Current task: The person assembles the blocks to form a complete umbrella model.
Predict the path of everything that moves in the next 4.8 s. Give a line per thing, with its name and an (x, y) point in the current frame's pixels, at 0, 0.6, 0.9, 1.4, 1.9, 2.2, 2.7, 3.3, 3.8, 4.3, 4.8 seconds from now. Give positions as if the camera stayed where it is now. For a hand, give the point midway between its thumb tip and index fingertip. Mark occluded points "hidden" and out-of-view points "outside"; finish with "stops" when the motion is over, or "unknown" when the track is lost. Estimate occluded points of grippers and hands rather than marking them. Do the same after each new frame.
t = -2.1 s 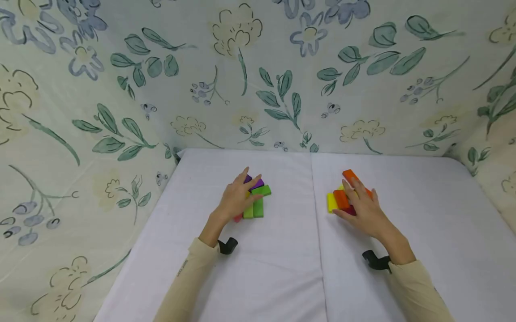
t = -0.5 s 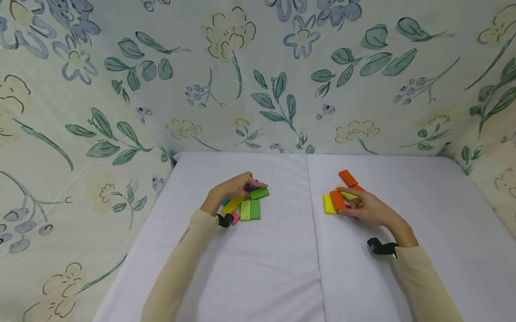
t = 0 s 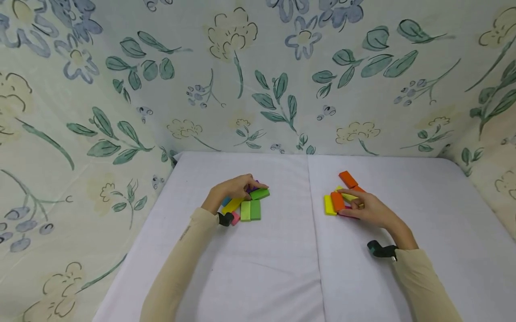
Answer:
green block: (260, 194) (261, 194) (261, 194) (264, 191) (275, 182) (283, 185) stops
orange block: (338, 201) (336, 201) (335, 202) (324, 199) (302, 203) (290, 209) (288, 210) (287, 210) (286, 207) stops
left hand: (263, 194) (265, 194) (266, 195) (270, 191) (282, 184) (288, 186) stops
right hand: (344, 204) (342, 203) (340, 204) (329, 202) (306, 205) (295, 210) (292, 211) (293, 212) (292, 208) (291, 206) (297, 203)

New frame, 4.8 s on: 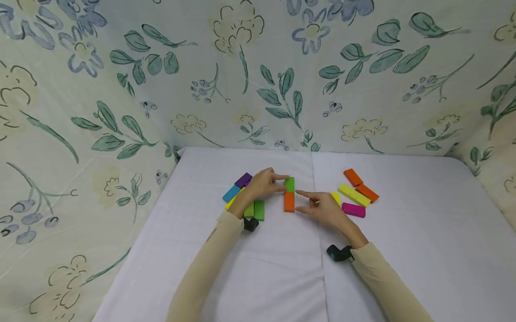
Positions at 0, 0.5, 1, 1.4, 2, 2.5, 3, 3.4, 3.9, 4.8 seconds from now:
short yellow block: (336, 199) (336, 199) (336, 199) (335, 202) (334, 201) (309, 210) (291, 218) stops
right hand: (301, 201) (336, 198) (343, 203) (342, 203) (339, 204) (313, 213) (295, 219) (292, 223) (292, 226) (295, 223)

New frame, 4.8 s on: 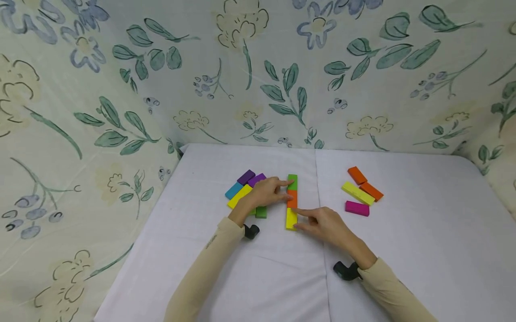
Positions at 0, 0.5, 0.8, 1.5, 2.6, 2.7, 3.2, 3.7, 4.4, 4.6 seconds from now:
green block: (293, 182) (293, 182) (293, 182) (293, 182) (293, 182) (293, 182) (293, 182) (293, 185) (295, 193) (295, 195)
orange block: (292, 199) (292, 199) (292, 199) (292, 199) (292, 199) (292, 199) (292, 199) (292, 203) (295, 212) (294, 213)
short yellow block: (291, 219) (292, 219) (292, 219) (292, 219) (292, 219) (292, 219) (292, 219) (291, 224) (293, 234) (293, 235)
magenta block: (357, 208) (357, 208) (357, 208) (352, 204) (336, 201) stops
left hand: (297, 191) (295, 199) (297, 200) (296, 206) (297, 205) (297, 205) (297, 206) (296, 211) (298, 221) (298, 221)
right hand: (299, 221) (344, 209) (364, 209) (361, 208) (355, 196) (360, 195) (370, 198) (369, 198) (358, 194) (351, 194)

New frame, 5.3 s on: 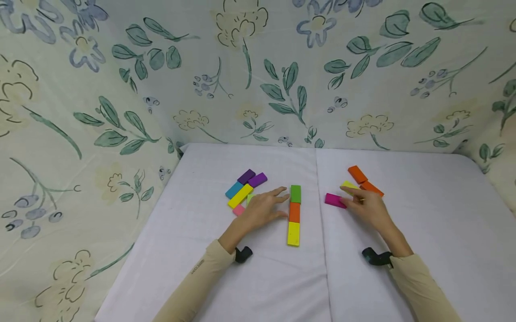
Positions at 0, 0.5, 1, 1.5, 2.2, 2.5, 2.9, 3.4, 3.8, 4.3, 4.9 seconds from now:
left hand: (294, 206) (293, 203) (293, 204) (295, 204) (294, 205) (295, 202) (300, 203) (300, 204) (303, 208) (302, 219) (301, 220)
right hand: (347, 196) (314, 204) (308, 207) (310, 208) (307, 209) (309, 212) (299, 238) (298, 238) (316, 223) (365, 193) (359, 189)

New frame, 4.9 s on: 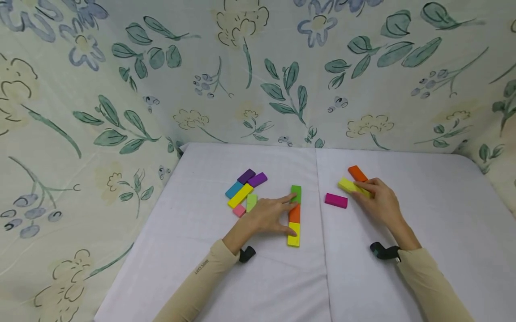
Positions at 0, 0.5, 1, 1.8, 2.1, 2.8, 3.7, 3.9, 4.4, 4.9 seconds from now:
long pale yellow block: (354, 188) (326, 182) (311, 185) stops
left hand: (302, 220) (302, 221) (302, 223) (302, 223) (302, 222) (302, 223) (277, 189) (262, 186) (245, 196) (244, 197)
right hand: (360, 189) (330, 184) (316, 185) (316, 187) (311, 183) (304, 190) stops

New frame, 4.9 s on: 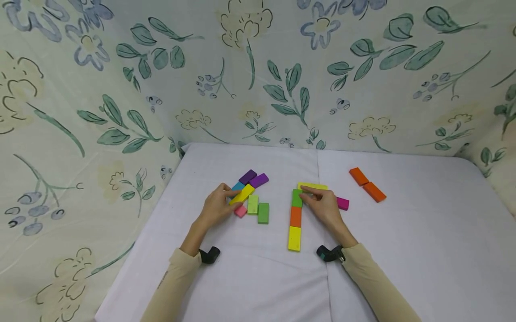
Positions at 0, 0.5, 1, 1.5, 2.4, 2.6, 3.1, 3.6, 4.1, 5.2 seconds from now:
long bright yellow block: (242, 195) (242, 194) (242, 195) (241, 194) (268, 183) (274, 183) (283, 183) (285, 183) stops
left hand: (245, 198) (246, 194) (245, 196) (243, 196) (268, 185) (276, 184) (285, 183) (286, 182) (287, 183) (300, 190)

